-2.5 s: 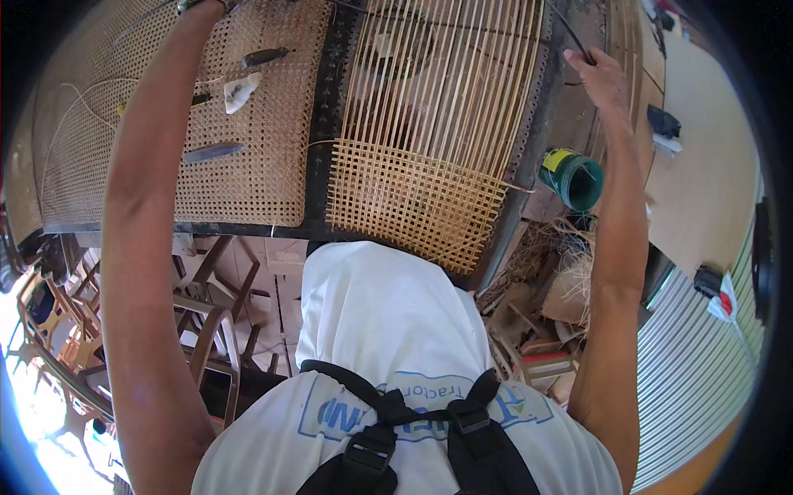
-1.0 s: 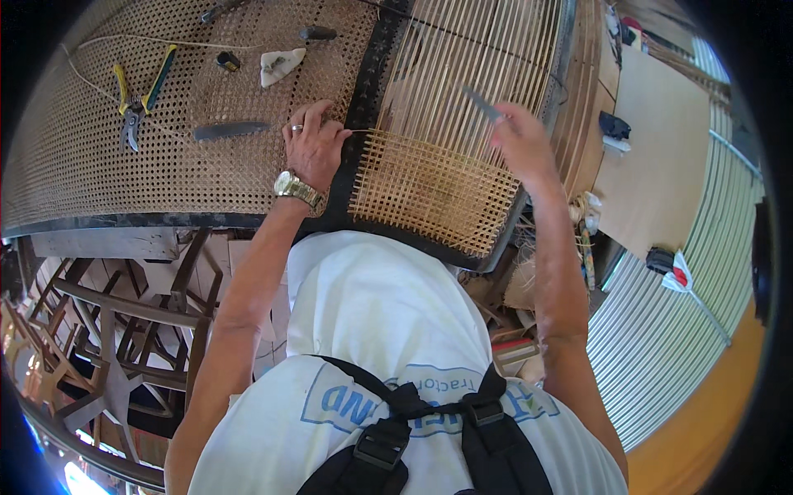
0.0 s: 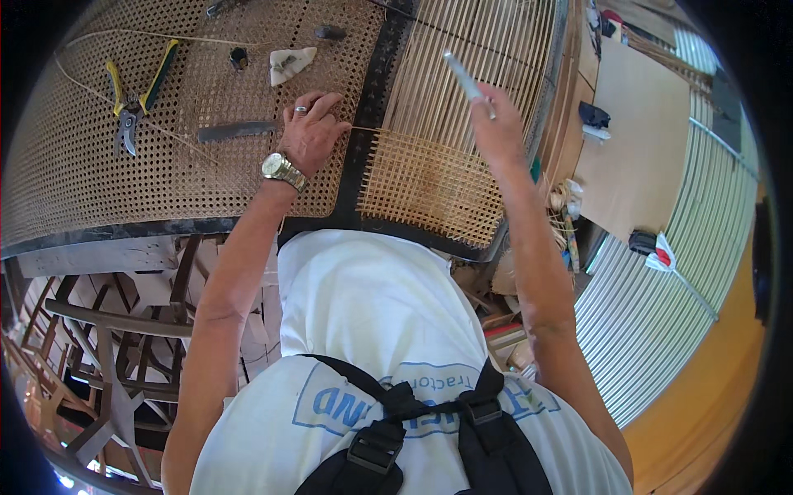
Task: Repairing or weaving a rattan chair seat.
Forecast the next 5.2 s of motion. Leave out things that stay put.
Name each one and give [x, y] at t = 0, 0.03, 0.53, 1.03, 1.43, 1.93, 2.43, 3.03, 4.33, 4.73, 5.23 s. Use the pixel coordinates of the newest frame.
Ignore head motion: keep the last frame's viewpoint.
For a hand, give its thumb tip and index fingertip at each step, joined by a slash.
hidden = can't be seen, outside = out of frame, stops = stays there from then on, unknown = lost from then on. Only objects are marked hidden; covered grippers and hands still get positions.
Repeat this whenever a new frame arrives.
steel knife with dark handle: [471, 87] [450, 97] [446, 99] [457, 101] [446, 143] [451, 148] [457, 151] [477, 135] [510, 129] [517, 151] [511, 148]
left hand: [345, 129]/[331, 126] [346, 129]/[332, 124] [346, 128]/[332, 123] [345, 126]/[331, 124] [334, 131]/[323, 125] [332, 126]/[315, 124] stops
right hand: [468, 109]/[464, 101] [457, 117]/[453, 109] [457, 113]/[452, 106] [457, 121]/[455, 111] [458, 139]/[452, 128] [467, 138]/[461, 134] [475, 137]/[466, 131] [487, 139]/[481, 134] [517, 143]/[513, 139] [519, 153]/[516, 147] [528, 146]/[525, 138]

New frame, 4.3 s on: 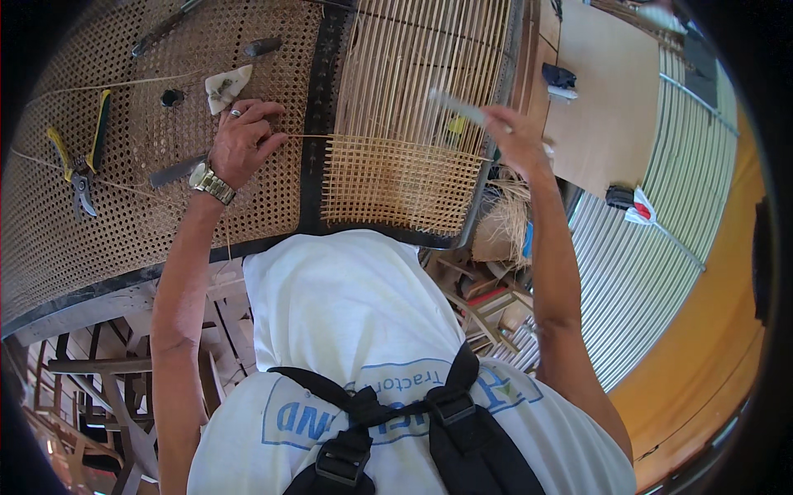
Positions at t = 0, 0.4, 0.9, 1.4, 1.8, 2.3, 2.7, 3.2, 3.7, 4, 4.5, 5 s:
steel knife with dark handle: [470, 113] [480, 136] [474, 133] [486, 129] [475, 150] [499, 163] [511, 156] [537, 123] [461, 149] [430, 143] [451, 134] [272, 146]
long rattan strand: [316, 136] [315, 136] [314, 136] [315, 136] [316, 136] [316, 135] [314, 134] [314, 135] [315, 134] [314, 134] [307, 138] [389, 132]
left hand: [280, 138]/[263, 139] [279, 137]/[260, 140] [278, 137]/[260, 139] [278, 137]/[259, 138] [277, 137]/[260, 137] [277, 136]/[260, 137] [277, 136]/[259, 137] [277, 135]/[259, 136] [280, 134]/[262, 136] [280, 134]/[261, 138] [265, 148]/[253, 146] unknown
right hand: [478, 127]/[473, 122] [481, 137]/[478, 130] [490, 129]/[486, 120] [498, 138]/[495, 130] [495, 145]/[490, 138] [517, 153]/[515, 147] [523, 162]/[520, 156] [541, 137]/[540, 128] [486, 139]/[484, 132] [469, 119]/[465, 116] [460, 156]/[456, 154] [339, 157]/[344, 138]

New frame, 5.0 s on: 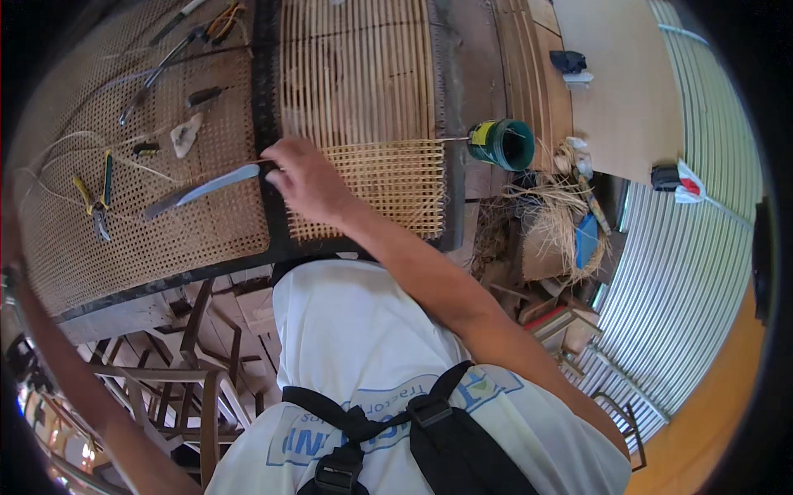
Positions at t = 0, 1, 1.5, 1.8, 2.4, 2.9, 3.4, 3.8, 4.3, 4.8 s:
steel knife with dark handle: [235, 176] [188, 103] [167, 65] stops
long rattan strand: [359, 145] [538, 200] [460, 188] [435, 218] [453, 114] [412, 139] [366, 169] [372, 173] [459, 188] [471, 150]
left hand: [48, 208]/[34, 202] [362, 148]/[354, 121] [299, 152]/[270, 138] [372, 140]/[327, 128] [436, 149]/[379, 132] [449, 139]/[403, 138] [438, 139]/[433, 181] [457, 154]/[451, 150] [555, 202]/[556, 202] [702, 156]/[685, 144]
right hand: [282, 173]/[280, 154] [582, 238]/[582, 241] [552, 234]/[555, 238] [537, 250]/[542, 254] [520, 104]/[522, 94] [387, 74]/[367, 58] [384, 100]/[362, 89] [376, 103]/[355, 94] stops

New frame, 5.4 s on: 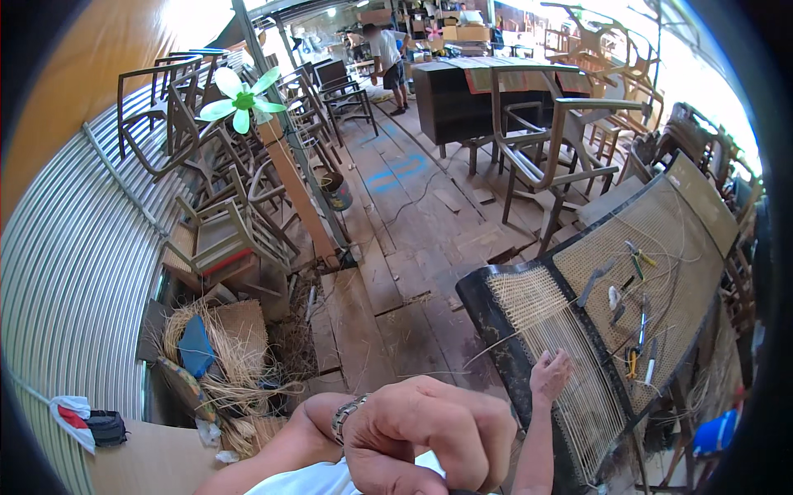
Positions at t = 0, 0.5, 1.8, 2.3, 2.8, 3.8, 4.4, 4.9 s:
black eyeglasses: hidden hidden hidden [461, 367] [624, 412] hidden hidden hidden
right hand: [547, 354]/[560, 351] [547, 354]/[560, 351] outside [495, 401]/[502, 395] [610, 414]/[613, 414] [553, 349]/[563, 345] stops

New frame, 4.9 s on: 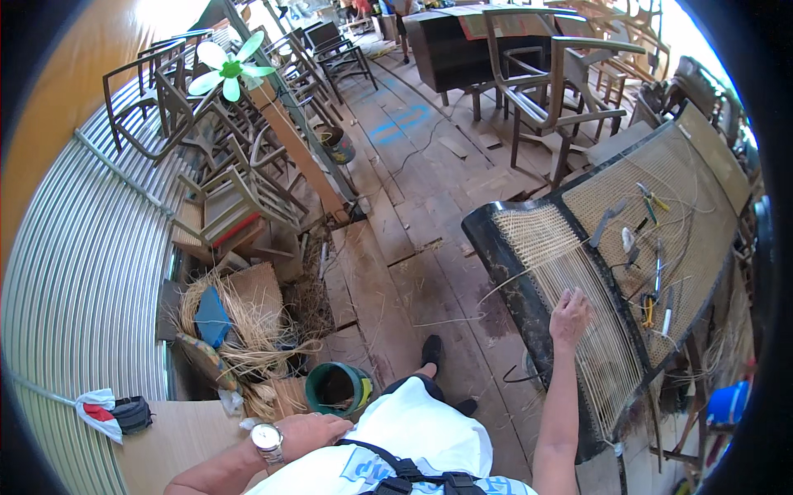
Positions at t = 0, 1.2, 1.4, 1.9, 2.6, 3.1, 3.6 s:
left hand: [342, 448]/[351, 427] [336, 355]/[334, 366] [342, 355]/[341, 367] [344, 347]/[344, 362] [361, 387]/[360, 402] [417, 409]/[418, 415] [374, 331]/[367, 337]
right hand: [568, 291]/[578, 290] [588, 309]/[596, 311] [591, 311]/[600, 315] [590, 309]/[600, 312] [570, 295]/[584, 292] [571, 300]/[586, 303] [580, 311]/[598, 315]

